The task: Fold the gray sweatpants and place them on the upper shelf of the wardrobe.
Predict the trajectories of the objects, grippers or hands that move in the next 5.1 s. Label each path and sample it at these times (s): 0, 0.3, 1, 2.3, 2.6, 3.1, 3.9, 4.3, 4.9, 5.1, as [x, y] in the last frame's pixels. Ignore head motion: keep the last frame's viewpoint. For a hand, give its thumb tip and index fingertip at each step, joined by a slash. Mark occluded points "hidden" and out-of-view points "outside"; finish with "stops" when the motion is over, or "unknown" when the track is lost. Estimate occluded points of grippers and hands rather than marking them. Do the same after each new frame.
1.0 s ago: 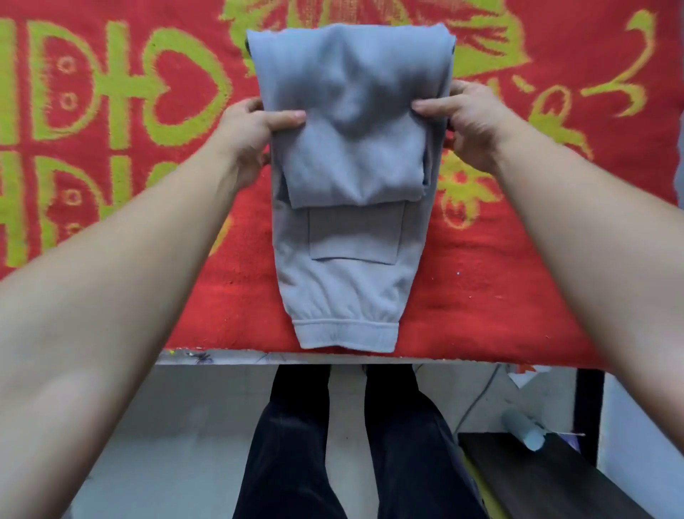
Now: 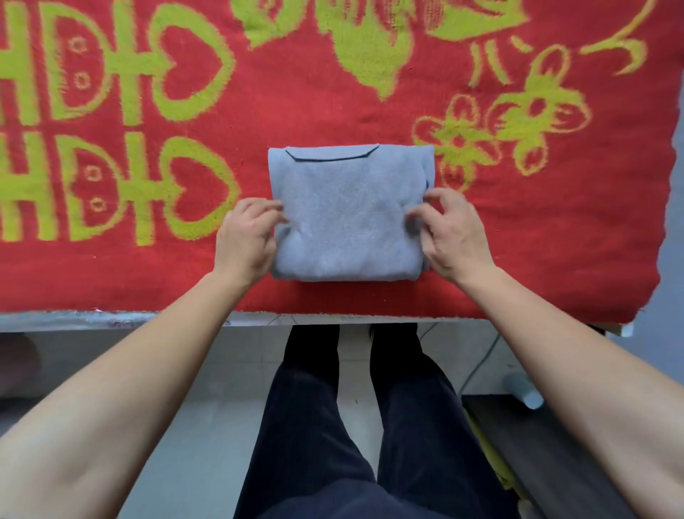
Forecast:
left hand: [270, 224]/[284, 216] [334, 235]/[315, 197] [322, 189]/[312, 117] unknown
right hand: [423, 221]/[414, 213] [367, 240]/[382, 195] [376, 192]/[377, 119] unknown

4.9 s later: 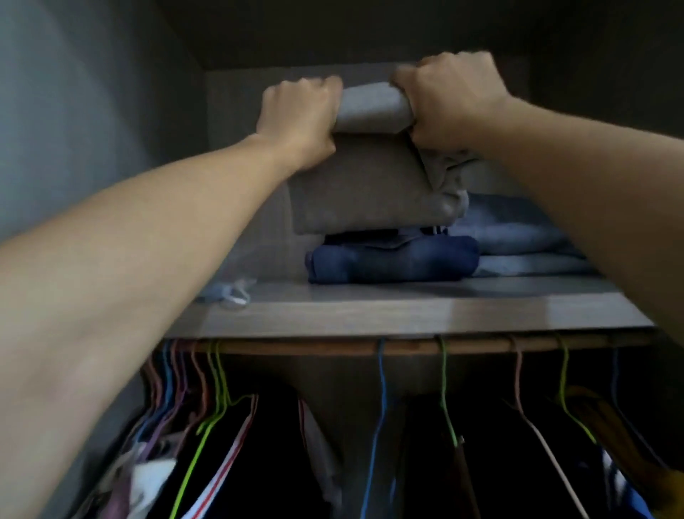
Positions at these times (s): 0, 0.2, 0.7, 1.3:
gray sweatpants: [374, 161] [365, 126] [388, 215] [391, 218]
left hand: [323, 134]/[328, 94] [324, 123]/[324, 80] [360, 230]/[368, 205] [356, 249]/[364, 240]
right hand: [409, 125]/[403, 85] [402, 112]/[391, 70] [417, 225]/[400, 203] [440, 247]/[412, 215]

